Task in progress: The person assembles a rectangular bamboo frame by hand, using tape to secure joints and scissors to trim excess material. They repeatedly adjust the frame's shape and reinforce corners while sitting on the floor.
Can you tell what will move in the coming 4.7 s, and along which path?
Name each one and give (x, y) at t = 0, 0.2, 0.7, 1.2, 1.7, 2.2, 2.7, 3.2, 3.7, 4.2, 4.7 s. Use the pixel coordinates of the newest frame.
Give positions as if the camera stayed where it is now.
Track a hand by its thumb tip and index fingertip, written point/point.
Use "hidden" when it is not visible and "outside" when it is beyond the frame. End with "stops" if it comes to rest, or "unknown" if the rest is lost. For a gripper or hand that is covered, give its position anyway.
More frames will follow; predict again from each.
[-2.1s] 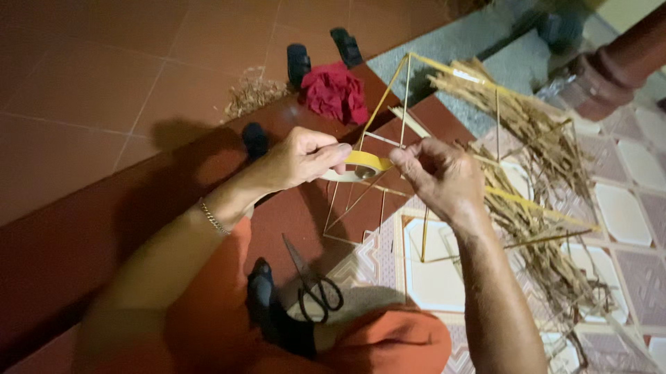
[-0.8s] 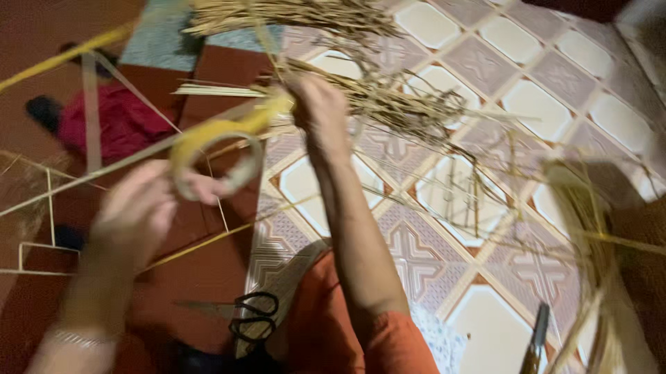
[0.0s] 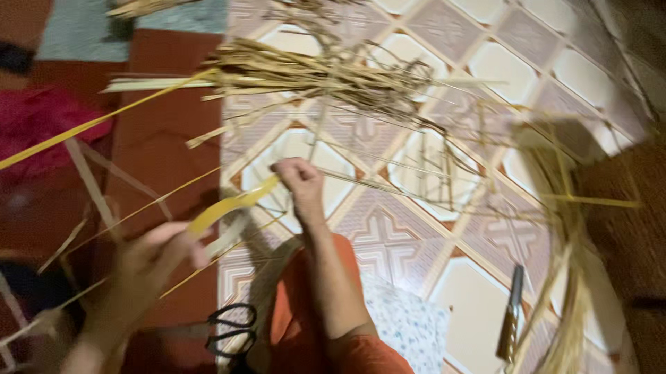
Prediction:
yellow tape roll: (220, 228) (212, 231) (208, 231) (131, 275) outside outside outside hidden hidden hidden hidden
rectangular bamboo frame with yellow taped edges: (146, 197) (176, 179) (100, 224) (143, 210) (183, 189) (197, 186) (159, 210) (139, 222) (122, 230) (126, 226) (142, 199)
left hand: (187, 238)/(203, 232) (182, 237)/(191, 232) (182, 230)/(195, 229) (116, 267)/(118, 289) outside outside outside outside outside outside (37, 337)/(37, 336)
right hand: (283, 168)/(277, 169) (289, 163)/(282, 168) (289, 170)/(282, 169) (304, 165)/(302, 168) (321, 161)/(322, 174) (313, 172)/(317, 157) (331, 152)/(326, 158) (316, 163)/(320, 150) (197, 240)/(193, 235) (276, 179)/(277, 170) (291, 131)/(288, 107)

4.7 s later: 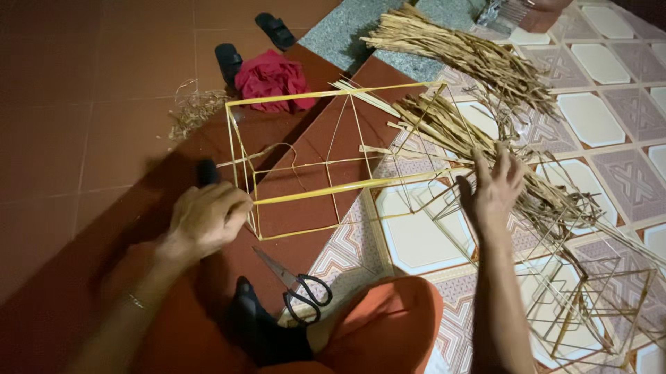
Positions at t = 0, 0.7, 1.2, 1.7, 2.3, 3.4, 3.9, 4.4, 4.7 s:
rectangular bamboo frame with yellow taped edges: (349, 161) (346, 158) (345, 151) (346, 150) (347, 150) (328, 164) (302, 168) (349, 161) (341, 146)
left hand: (245, 206)/(243, 206) (251, 221)/(245, 222) (255, 223)/(247, 220) (249, 220)/(239, 218) (248, 221)/(241, 219) (299, 210)/(287, 203) (302, 204)/(294, 198) (287, 211)/(279, 206) (288, 213)/(281, 212)
right hand: (462, 175)/(473, 156) (357, 201)/(351, 189) (364, 197)/(357, 196) (376, 190)/(375, 184) (379, 188)/(383, 178) (420, 151)/(410, 153) unknown

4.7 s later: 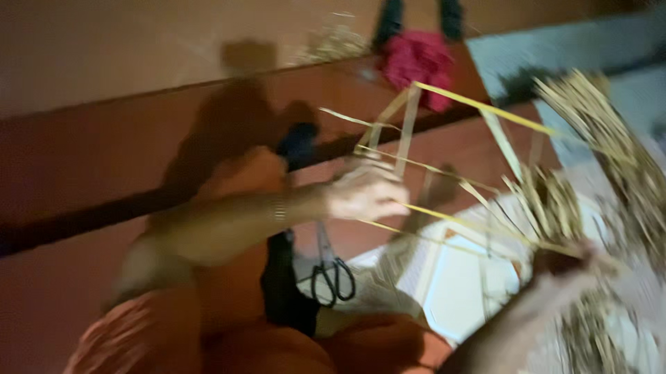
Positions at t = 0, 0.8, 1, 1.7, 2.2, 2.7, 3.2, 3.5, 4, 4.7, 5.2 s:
rectangular bamboo frame with yellow taped edges: (484, 187) (504, 206) (502, 205) (499, 205) (501, 204) (505, 203) (507, 202) (506, 202) (499, 212) (485, 210) (487, 209)
left hand: (399, 217)/(392, 210) (400, 221)/(399, 213) (402, 220)/(408, 210) (400, 215)/(392, 210) (403, 216)/(400, 215) (407, 212)/(400, 209) (408, 214)/(398, 210) (409, 215)/(402, 209) (385, 191)/(375, 183) (379, 189)/(370, 181) (379, 190)/(368, 181)
right hand: (606, 257)/(582, 254) (501, 245)/(497, 237) (493, 241)/(494, 232) (485, 237)/(482, 225) (436, 219)/(432, 215) (438, 218)/(430, 209) (492, 227)/(486, 209) (531, 239)/(520, 220) (537, 255)/(520, 239) (602, 298)/(593, 281) (608, 304)/(589, 290)

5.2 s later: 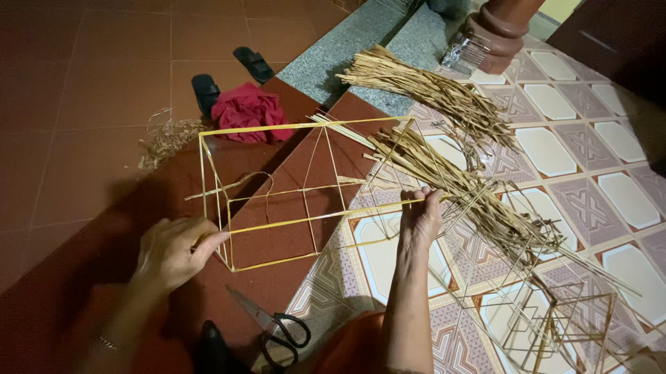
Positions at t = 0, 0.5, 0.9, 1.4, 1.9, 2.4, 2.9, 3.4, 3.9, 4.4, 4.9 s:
yellow tape roll: hidden hidden hidden hidden hidden hidden hidden (204, 243) (209, 251) (227, 244) (347, 116)
rectangular bamboo frame with yellow taped edges: (323, 189) (320, 188) (320, 188) (321, 188) (323, 186) (321, 184) (321, 184) (294, 190) (309, 184) (322, 181) (335, 149)
left hand: (227, 237)/(214, 237) (227, 232)/(211, 237) (227, 233)/(211, 236) (230, 231)/(213, 238) (235, 232)/(215, 236) (236, 229)/(218, 231) (237, 243)/(229, 228) (216, 253)/(214, 199) (205, 236)/(205, 251) (217, 224)/(220, 252) (282, 145)/(311, 138)
right hand: (444, 191)/(431, 190) (414, 193)/(401, 190) (439, 187)/(422, 185) (433, 191)/(429, 191) (362, 206)/(365, 207) (363, 202)/(359, 190) (348, 206)/(357, 205) (221, 236)/(224, 232) (223, 226)/(234, 225) (247, 203)/(248, 198) (434, 85)/(424, 87)

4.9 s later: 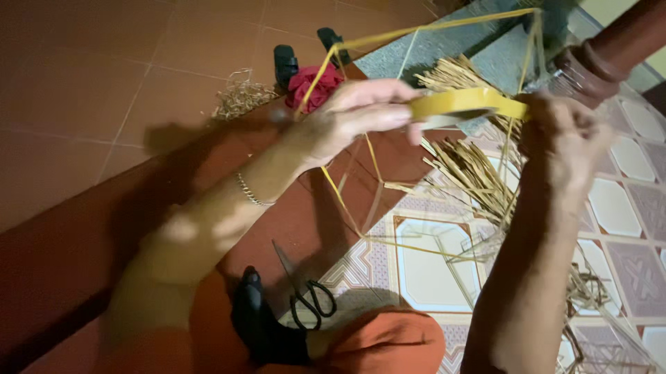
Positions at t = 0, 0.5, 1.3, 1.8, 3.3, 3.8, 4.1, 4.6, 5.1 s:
yellow tape roll: (456, 108) (485, 166) (358, 142) (304, 130) (312, 117) hidden hidden hidden hidden
rectangular bamboo frame with yellow taped edges: (421, 140) (423, 155) (435, 165) (434, 161) (448, 165) (448, 169) (444, 169) (447, 162) (447, 159)
left hand: (404, 116)/(427, 117) (495, 141)/(502, 146) (368, 119)/(364, 129) (342, 131)/(307, 123) (362, 144)/(370, 135) (378, 156)/(369, 150) (377, 158)/(364, 151) (381, 153)/(371, 150) (376, 150)/(361, 151)
right hand: (546, 98)/(534, 98) (569, 191)/(549, 198) (551, 210)/(541, 208) (553, 209)/(540, 211) (555, 188)/(558, 190) (450, 181)/(453, 166) (433, 174)/(446, 184) (439, 168)/(446, 176) (563, 160)/(586, 154)

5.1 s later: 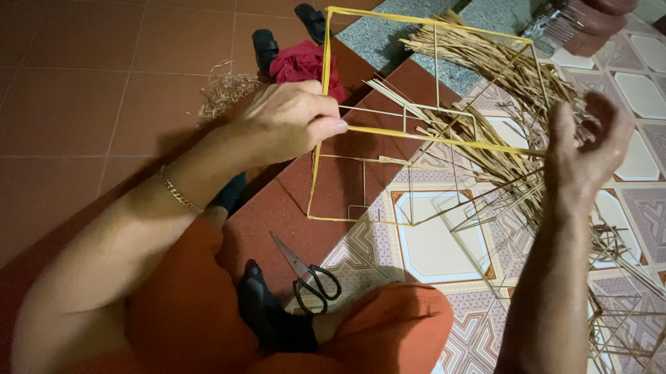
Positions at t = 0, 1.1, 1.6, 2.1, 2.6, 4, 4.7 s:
yellow tape roll: hidden (325, 178) (323, 164) (322, 159) (319, 163) (325, 166) (328, 164)
left hand: (343, 124)/(330, 128) (337, 198)/(327, 191) (327, 186)/(323, 176) (322, 179)/(321, 173) (317, 181)/(316, 175) (334, 185)/(327, 181) (336, 184)/(329, 182)
right hand: (553, 110)/(579, 99) (505, 230)/(489, 222) (453, 207)/(463, 192) (449, 203)/(454, 199) (483, 219)/(483, 197) (457, 205)/(455, 194) (438, 205)/(434, 201)

